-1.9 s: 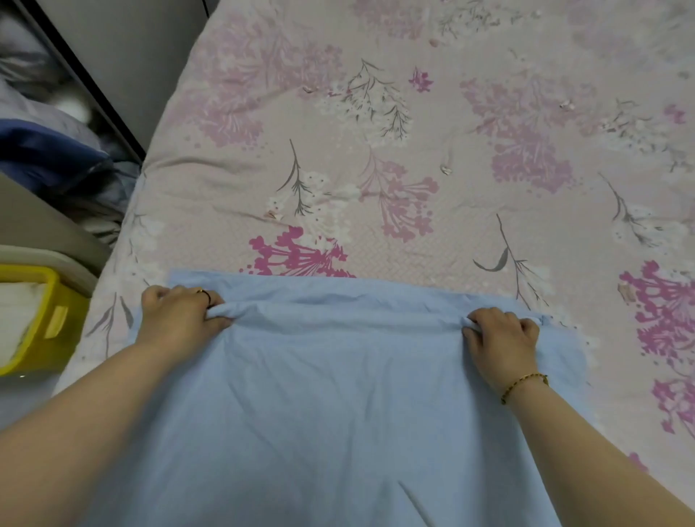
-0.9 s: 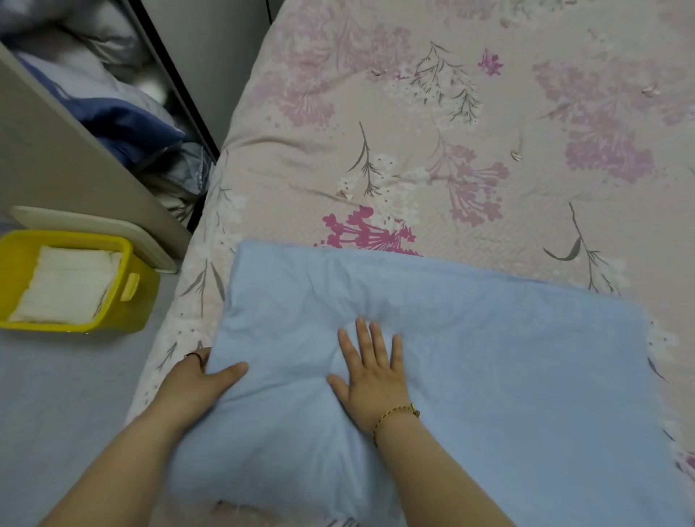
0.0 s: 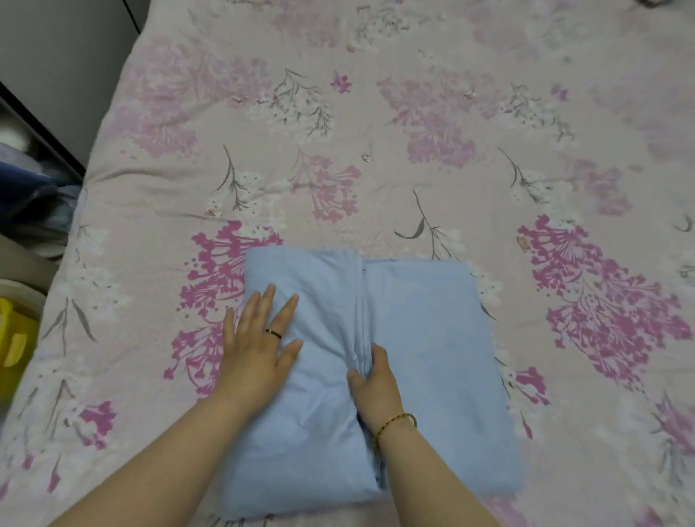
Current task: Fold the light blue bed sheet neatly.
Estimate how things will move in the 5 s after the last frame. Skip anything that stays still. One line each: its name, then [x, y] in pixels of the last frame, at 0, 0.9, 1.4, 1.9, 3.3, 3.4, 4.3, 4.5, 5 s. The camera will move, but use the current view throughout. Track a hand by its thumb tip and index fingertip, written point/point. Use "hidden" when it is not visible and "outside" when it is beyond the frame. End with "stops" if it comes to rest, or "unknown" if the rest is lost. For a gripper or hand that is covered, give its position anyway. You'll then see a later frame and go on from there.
light blue bed sheet: [369, 375] [368, 379] [286, 404] [336, 404] [365, 387] [365, 389] [197, 471] outside hidden
left hand: [298, 341]/[278, 283] [268, 381]/[238, 359] [190, 404]/[181, 381] [385, 415]/[379, 387] [331, 383]/[299, 357] [335, 387]/[309, 379] [56, 499]/[91, 496] outside outside
right hand: [351, 365]/[351, 344] [340, 406]/[333, 347] [258, 397]/[280, 348] [357, 347]/[355, 350] [392, 416]/[442, 382] [392, 414]/[428, 390] [404, 464]/[366, 422] unknown

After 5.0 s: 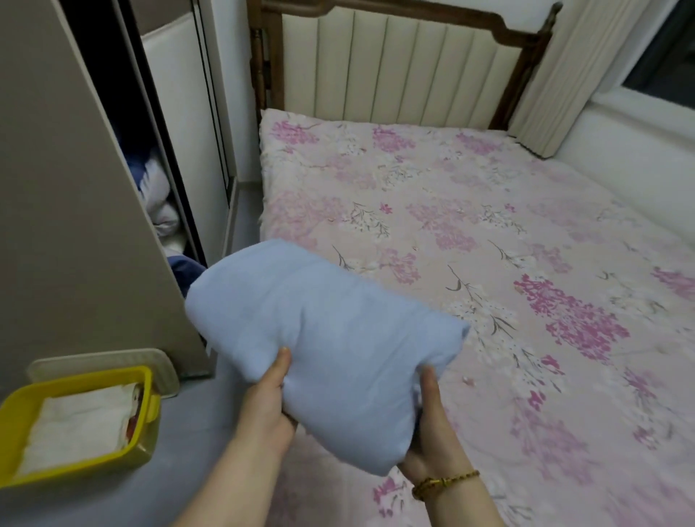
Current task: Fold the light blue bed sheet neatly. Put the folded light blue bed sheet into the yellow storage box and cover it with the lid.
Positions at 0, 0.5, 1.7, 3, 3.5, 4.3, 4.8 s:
light blue bed sheet: [331, 348] [328, 394] [60, 355] [56, 422] [66, 424] [48, 434] [48, 434]
white ribbed lid with yellow handle: [106, 362] [106, 362] [106, 362] [106, 362] [106, 362] [139, 352] [150, 355]
left hand: [292, 345]/[301, 341] [205, 363]/[240, 359] outside [49, 422]/[37, 420] [52, 434]/[42, 417] outside outside
right hand: [427, 378]/[368, 346] [400, 387]/[395, 364] [122, 340]/[150, 336] [83, 424]/[94, 390] [93, 429]/[107, 400] [119, 356]/[124, 350] [102, 357]/[101, 353]

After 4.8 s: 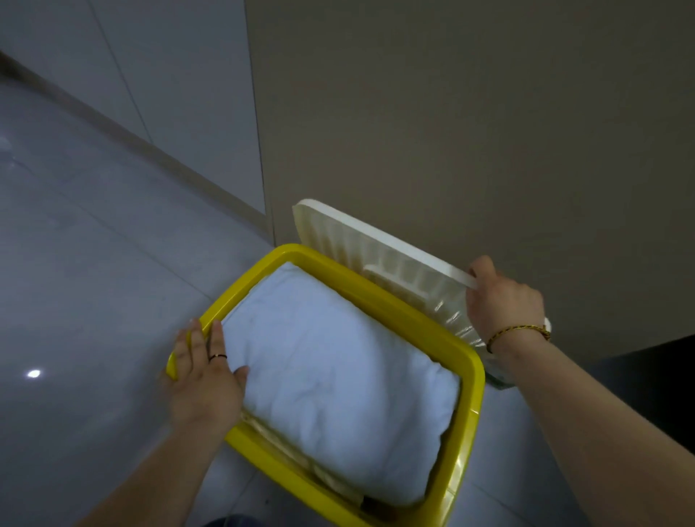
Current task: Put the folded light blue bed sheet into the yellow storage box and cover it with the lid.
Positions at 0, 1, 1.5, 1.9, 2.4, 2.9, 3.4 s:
white ribbed lid with yellow handle: [407, 283] [337, 375] [339, 375] [380, 357] [376, 357] stops
yellow storage box: [329, 393] [335, 397] [338, 398] [378, 378] [374, 377] [375, 375] [372, 372]
left hand: [246, 351]/[208, 311] [213, 336]/[203, 314] [216, 333]/[202, 328] [270, 308]/[258, 312] [293, 283]/[277, 303] [283, 288]/[268, 288] [358, 321]/[340, 298]
right hand: [481, 279]/[475, 267] [353, 514]/[359, 457] [445, 434]/[444, 452] [486, 404]/[493, 424] [505, 404]/[505, 410] [501, 403]/[505, 402] [420, 403]/[421, 388]

